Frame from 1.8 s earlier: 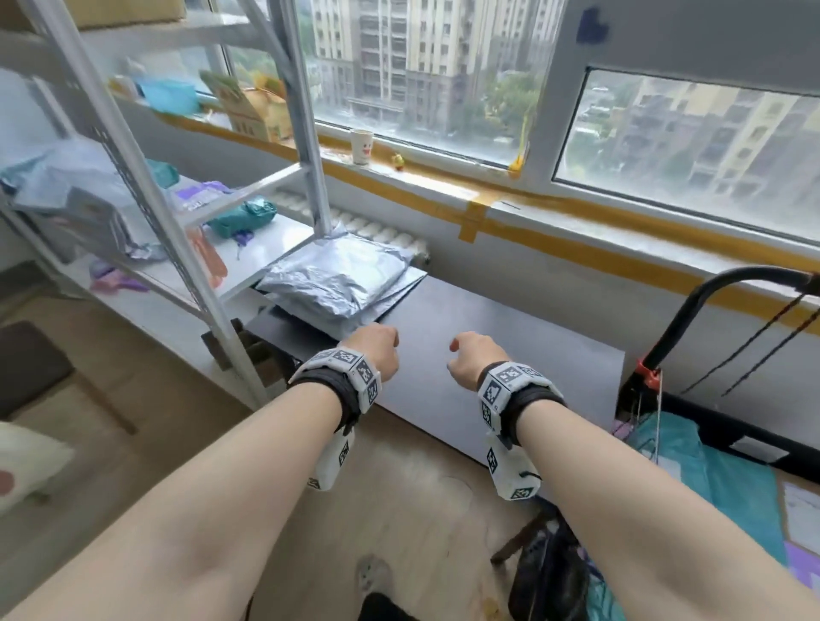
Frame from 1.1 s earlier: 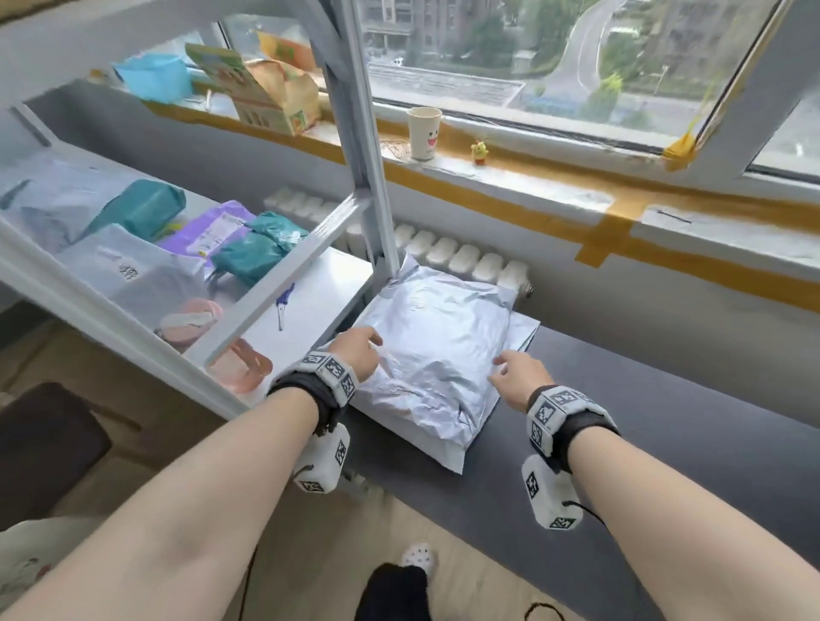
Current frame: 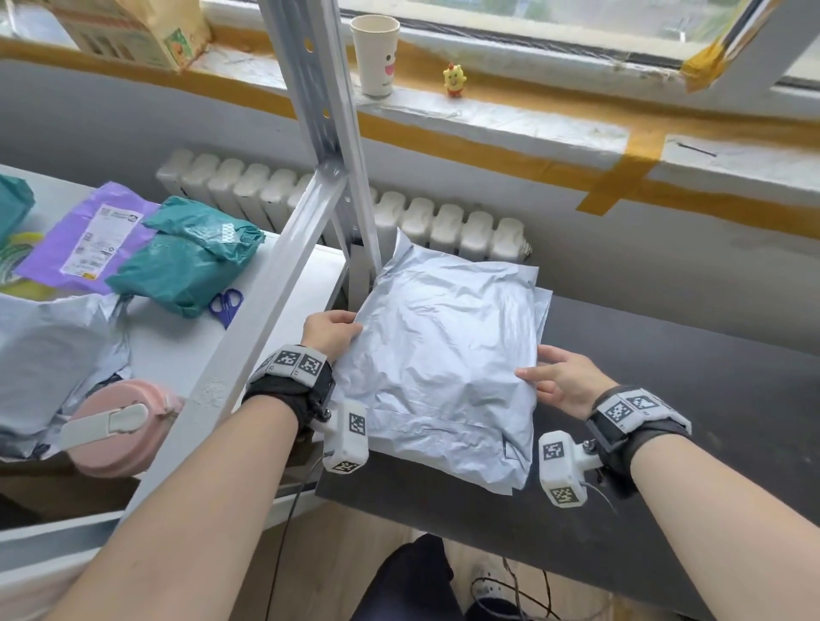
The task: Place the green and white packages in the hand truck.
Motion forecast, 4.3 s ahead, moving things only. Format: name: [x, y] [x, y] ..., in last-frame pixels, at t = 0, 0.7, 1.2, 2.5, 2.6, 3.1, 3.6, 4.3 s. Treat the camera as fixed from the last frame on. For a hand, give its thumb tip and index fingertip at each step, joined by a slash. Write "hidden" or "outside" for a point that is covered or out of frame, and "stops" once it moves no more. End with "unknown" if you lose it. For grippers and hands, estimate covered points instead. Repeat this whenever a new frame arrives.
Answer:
plain white mailer bag: [442, 359] [707, 463] outside outside outside outside outside outside
left hand: [363, 329]/[365, 322] [596, 409]/[601, 389] outside outside outside outside outside outside
right hand: [516, 377]/[516, 350] outside outside outside outside outside outside outside

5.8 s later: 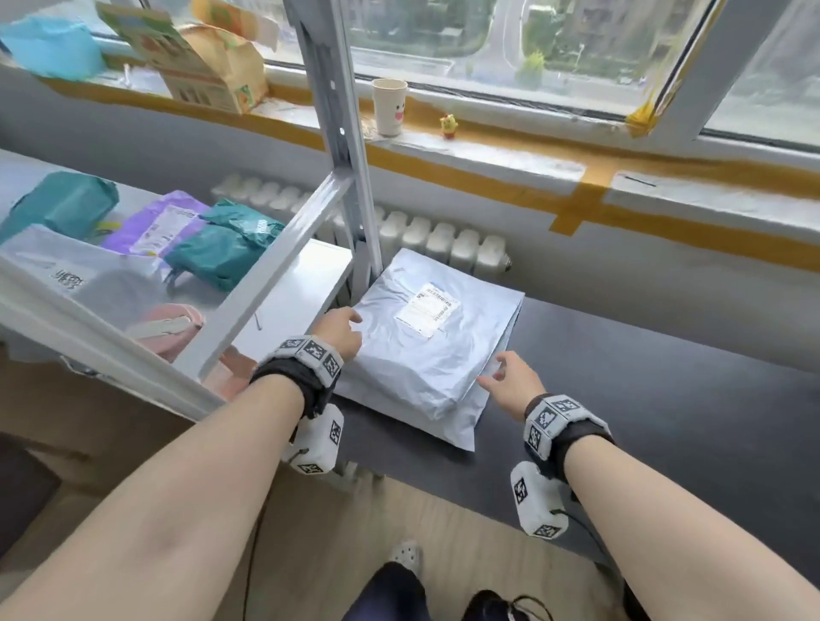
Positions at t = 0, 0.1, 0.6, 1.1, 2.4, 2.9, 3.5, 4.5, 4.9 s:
labeled white mailer bag: [429, 333] [429, 333] [427, 330] [438, 334] outside outside outside outside outside
left hand: [355, 332]/[359, 320] [353, 320]/[356, 309] [350, 318]/[356, 319] [370, 319]/[369, 314] outside outside outside outside outside
right hand: [476, 375]/[493, 358] [471, 370]/[495, 356] [471, 374]/[490, 356] [495, 368]/[507, 347] outside outside outside outside outside

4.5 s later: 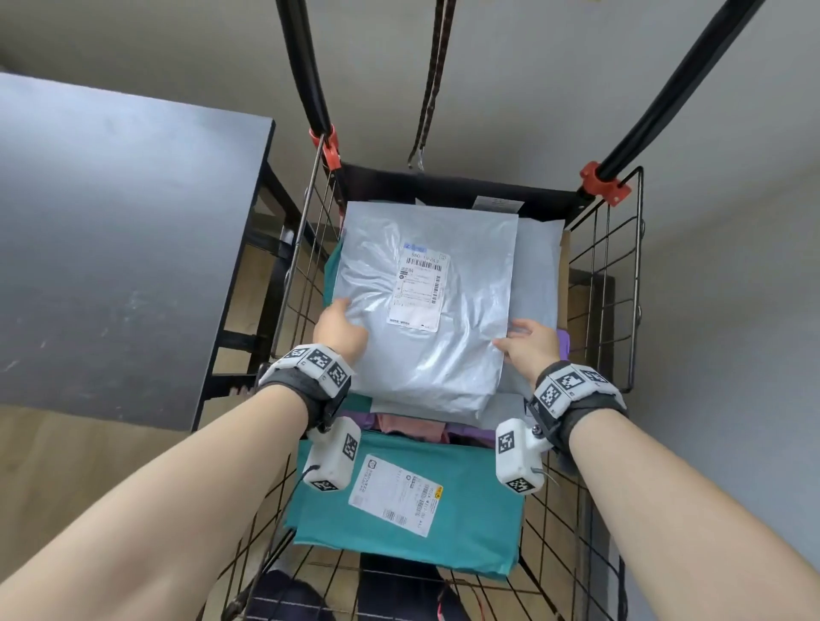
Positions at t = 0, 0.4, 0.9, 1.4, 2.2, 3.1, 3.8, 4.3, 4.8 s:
labeled white mailer bag: outside outside outside outside outside outside outside [172, 403] [392, 427]
left hand: [352, 328]/[348, 299] [345, 372]/[353, 347] outside outside outside outside outside outside/[21, 267] [333, 325]/[357, 324]
right hand: [493, 344]/[505, 328] [455, 379]/[463, 349] outside outside outside outside outside outside/[170, 591] [337, 598]/[400, 585]

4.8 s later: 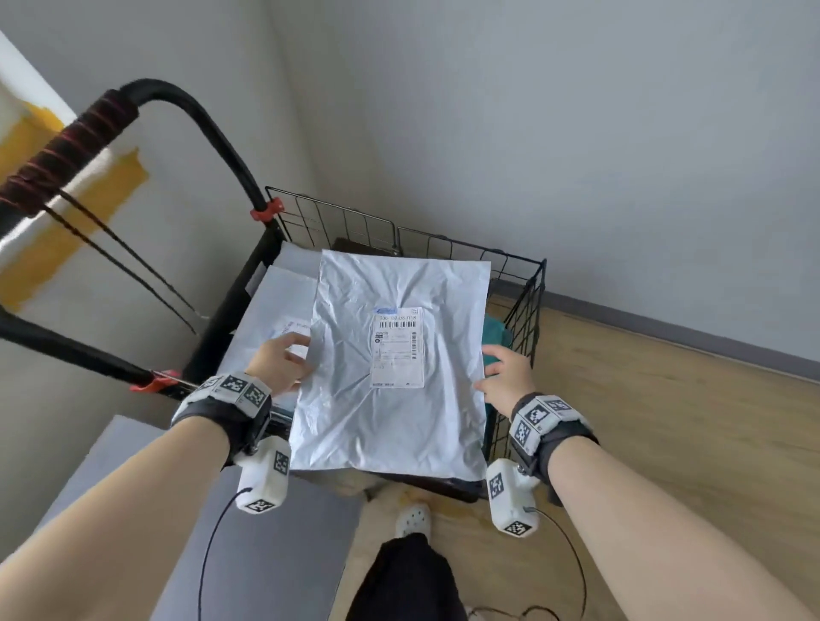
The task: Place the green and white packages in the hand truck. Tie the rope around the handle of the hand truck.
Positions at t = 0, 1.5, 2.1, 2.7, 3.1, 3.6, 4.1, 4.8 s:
labeled white mailer bag: [395, 365] [441, 378] [427, 376] stops
black and red bungee rope: [115, 253] [115, 253] [115, 253] [115, 253] [115, 253] [106, 235] [150, 214] [290, 212]
left hand: [310, 363]/[313, 348] [394, 357]/[402, 351] [397, 327]/[397, 323] [279, 302]/[281, 288] [129, 263]/[123, 252] [127, 279]/[125, 267] [123, 232]/[131, 239] [277, 188]/[269, 202]
right hand: [476, 388]/[474, 352] [449, 374]/[455, 347] [463, 287]/[452, 285] [366, 235]/[342, 231] [192, 217]/[180, 212] [97, 232]/[101, 238] [184, 240]/[194, 250] [357, 228]/[334, 242]

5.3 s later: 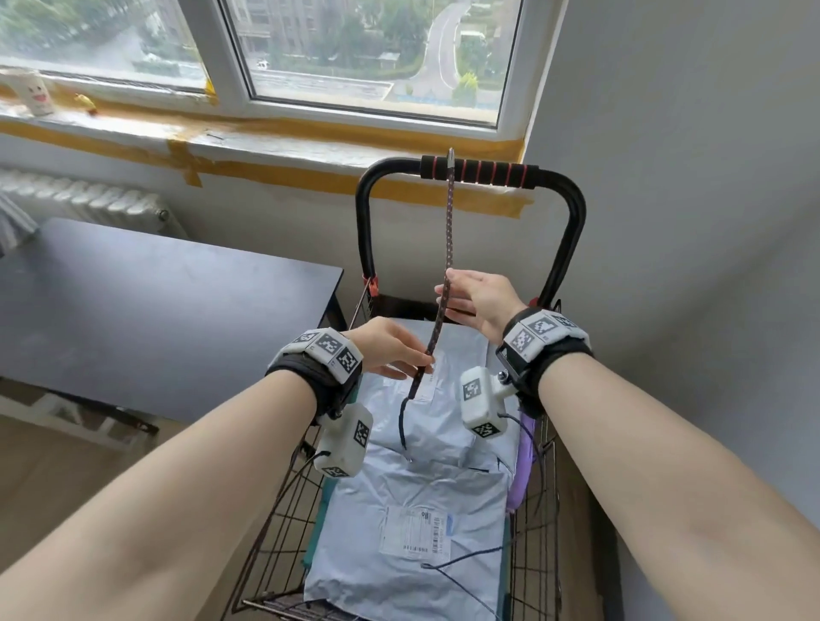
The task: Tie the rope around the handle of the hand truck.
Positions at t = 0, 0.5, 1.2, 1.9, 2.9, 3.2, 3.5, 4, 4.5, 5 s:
black and red bungee rope: [439, 320] [430, 306] [423, 243] [440, 201] [455, 304] [425, 398] [430, 444] [415, 448] [421, 466] [416, 460]
left hand: [432, 359]/[432, 362] [407, 340]/[415, 337] [400, 238]/[418, 237] [429, 194]/[440, 191] [439, 291]/[446, 285] [410, 380]/[415, 376] [404, 435]/[406, 430] [402, 451]/[402, 446] [380, 444]/[384, 438] [361, 415]/[365, 410]
right hand: [447, 272]/[441, 276] [439, 269]/[436, 267] [453, 174]/[451, 158] [470, 131]/[473, 111] [450, 243]/[434, 229] [427, 353]/[417, 344] [439, 413]/[433, 406] [447, 406]/[438, 390] [409, 416]/[413, 425] [370, 369]/[366, 370]

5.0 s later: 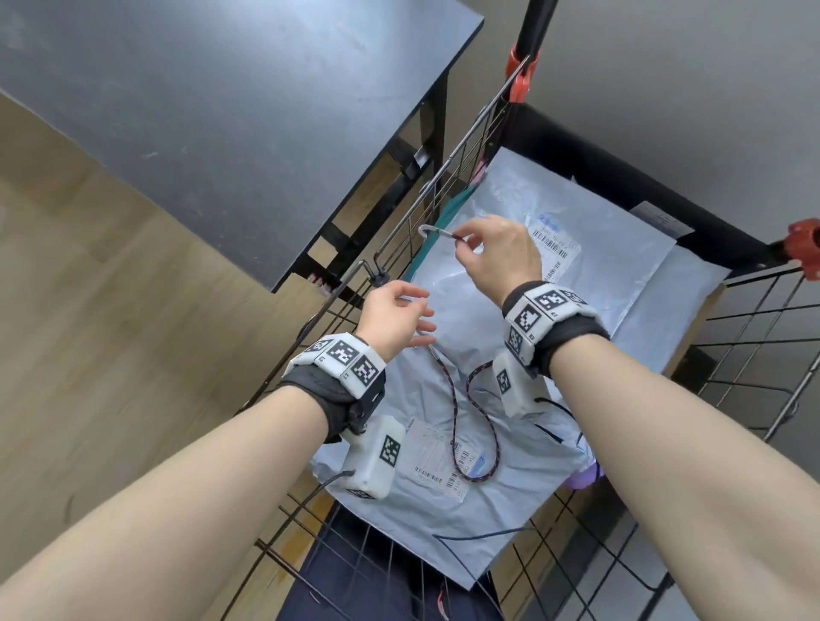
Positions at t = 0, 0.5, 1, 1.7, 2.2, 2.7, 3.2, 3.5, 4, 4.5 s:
black and red bungee rope: [471, 384] [469, 373] [471, 370] [475, 365] [451, 324] [477, 333] [487, 334] [496, 339] [499, 374] [482, 379]
left hand: [421, 301]/[428, 297] [404, 299]/[412, 290] [401, 287]/[404, 284] [414, 261]/[429, 268] [460, 342]/[463, 359] [479, 367]/[474, 374] [476, 310]/[473, 313] [487, 362]/[469, 351] [501, 367]/[483, 361] [479, 376]/[485, 373]
right hand: [460, 237]/[452, 234] [425, 217]/[415, 212] [421, 224]/[404, 243] [429, 233]/[399, 229] [442, 273]/[447, 294] [458, 320]/[457, 328] [489, 371]/[488, 378] [516, 391]/[513, 394] [518, 442]/[525, 446] [505, 439]/[505, 441]

